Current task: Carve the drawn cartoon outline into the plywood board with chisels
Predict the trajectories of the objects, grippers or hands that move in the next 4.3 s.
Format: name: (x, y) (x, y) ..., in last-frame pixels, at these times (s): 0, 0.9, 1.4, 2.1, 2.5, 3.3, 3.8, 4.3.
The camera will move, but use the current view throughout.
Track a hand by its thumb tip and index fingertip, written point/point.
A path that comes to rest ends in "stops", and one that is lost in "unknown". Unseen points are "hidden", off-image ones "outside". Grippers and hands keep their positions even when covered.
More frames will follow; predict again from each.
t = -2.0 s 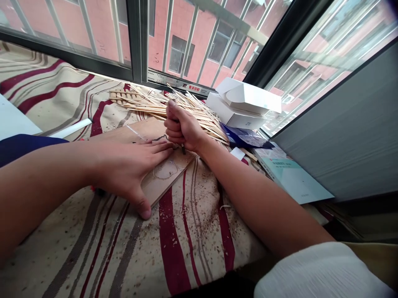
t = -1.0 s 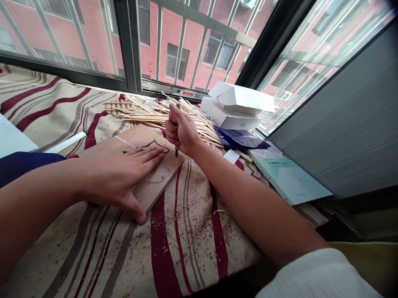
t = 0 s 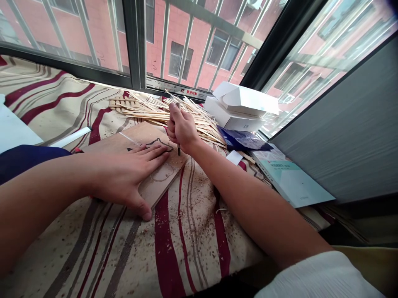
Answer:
wooden-handled chisel: (178, 130) (184, 136) (185, 133) (189, 128) (200, 124) (181, 132) (181, 133) (178, 132)
left hand: (150, 216)/(168, 151) (149, 222)/(170, 152) (145, 220)/(169, 152) (147, 223)/(168, 155) (143, 223)/(171, 159) (139, 221)/(171, 159) (140, 228)/(172, 158) (146, 227)/(172, 159)
right hand: (166, 97)/(175, 118) (174, 104)/(179, 124) (184, 101)/(184, 123) (185, 100)/(192, 117) (195, 76)/(202, 109) (170, 100)/(181, 122) (170, 104)/(180, 121) (166, 101)/(177, 122)

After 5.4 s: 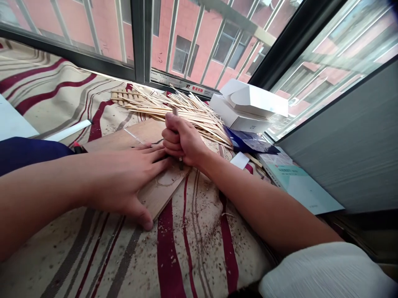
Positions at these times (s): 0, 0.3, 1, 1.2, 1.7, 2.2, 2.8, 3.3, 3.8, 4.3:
wooden-handled chisel: (178, 138) (198, 125) (186, 132) (188, 133) (186, 131) (189, 130) (194, 131) (182, 135) (191, 128) (185, 128)
left hand: (151, 226)/(177, 158) (151, 224)/(174, 156) (152, 223)/(175, 154) (150, 222)/(174, 155) (156, 227)/(175, 154) (154, 224)/(174, 154) (158, 221)/(172, 155) (159, 216)/(173, 153) (160, 221)/(173, 152) (154, 219)/(173, 153)
right hand: (165, 106)/(178, 127) (193, 89)/(199, 115) (177, 102)/(186, 120) (181, 104)/(189, 120) (176, 97)/(185, 118) (180, 97)/(185, 120) (192, 100)/(195, 122) (178, 108)/(187, 126) (187, 94)/(192, 118) (175, 93)/(185, 118)

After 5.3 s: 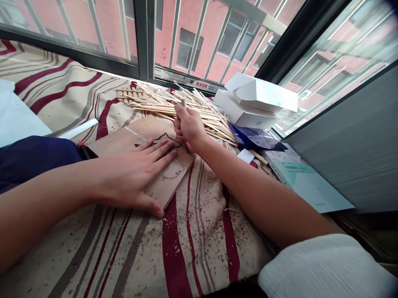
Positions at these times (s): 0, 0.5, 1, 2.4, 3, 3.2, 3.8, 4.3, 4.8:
wooden-handled chisel: (185, 129) (184, 131) (189, 124) (186, 130) (178, 131) (180, 131) (185, 129) (187, 132) (194, 132)
left hand: (163, 212)/(178, 150) (162, 212)/(178, 150) (157, 212)/(177, 150) (149, 227)/(178, 156) (151, 226)/(180, 155) (153, 227)/(180, 155) (161, 228)/(179, 153) (157, 224)/(178, 155) (157, 228)/(177, 154)

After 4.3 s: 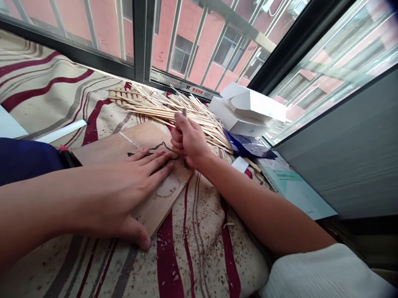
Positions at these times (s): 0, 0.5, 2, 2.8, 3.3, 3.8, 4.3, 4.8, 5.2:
wooden-handled chisel: (185, 138) (192, 139) (183, 138) (189, 138) (180, 145) (191, 143) (193, 200) stops
left hand: (150, 241)/(174, 162) (150, 247)/(174, 162) (151, 232)/(173, 163) (149, 240)/(174, 162) (149, 238)/(174, 162) (143, 235)/(172, 162) (152, 238)/(174, 165) (168, 168)/(165, 161) (163, 159)/(154, 148)
right hand: (175, 105)/(184, 128) (186, 105)/(188, 125) (169, 104)/(182, 127) (182, 102)/(189, 128) (175, 108)/(183, 131) (167, 134)/(185, 144) (209, 174)/(203, 171) (212, 162)/(211, 159) (223, 187)/(212, 177)

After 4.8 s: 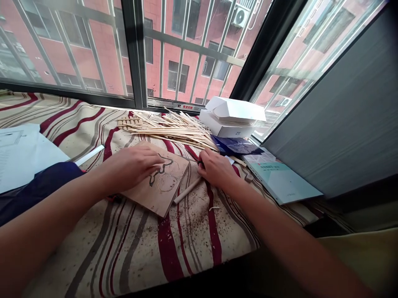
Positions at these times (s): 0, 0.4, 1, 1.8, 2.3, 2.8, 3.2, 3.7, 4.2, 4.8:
slim long-bladed carving tool: hidden (208, 177) (190, 182) (186, 184) (187, 184) (188, 182) (188, 180) (186, 173) (189, 177) (189, 178)
left hand: (162, 170)/(162, 166) (159, 165)/(154, 158) (163, 170)/(160, 162) (162, 171)/(165, 161) (161, 170)/(164, 160) (160, 170)/(164, 160) (159, 170)/(163, 161) (159, 169)/(164, 160) (160, 170)/(166, 160) (148, 175)/(162, 160)
right hand: (201, 163)/(201, 161) (206, 180)/(199, 174) (202, 196)/(191, 186) (201, 199)/(188, 187) (200, 196)/(186, 184) (201, 195)/(188, 185) (199, 193)/(188, 185) (199, 190)/(188, 179) (197, 189)/(190, 182) (199, 188)/(192, 183)

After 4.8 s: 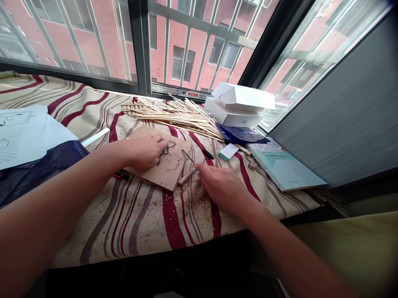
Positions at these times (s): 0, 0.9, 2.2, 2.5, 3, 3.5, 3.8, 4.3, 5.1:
slim long-bladed carving tool: (193, 161) (194, 159) (186, 142) (189, 142) (187, 146) (185, 143) (183, 143) (187, 141) (183, 143)
left hand: (152, 158)/(166, 146) (172, 141)/(171, 137) (163, 136)/(156, 129) (167, 142)/(160, 132) (165, 140)/(160, 133) stops
right hand: (202, 171)/(195, 167) (205, 169)/(197, 166) (190, 147)/(191, 149) (194, 148)/(187, 141) (194, 153)/(186, 147) (196, 149)/(186, 144) (192, 149)/(184, 143) (194, 145)/(185, 141) (194, 149)/(186, 145)

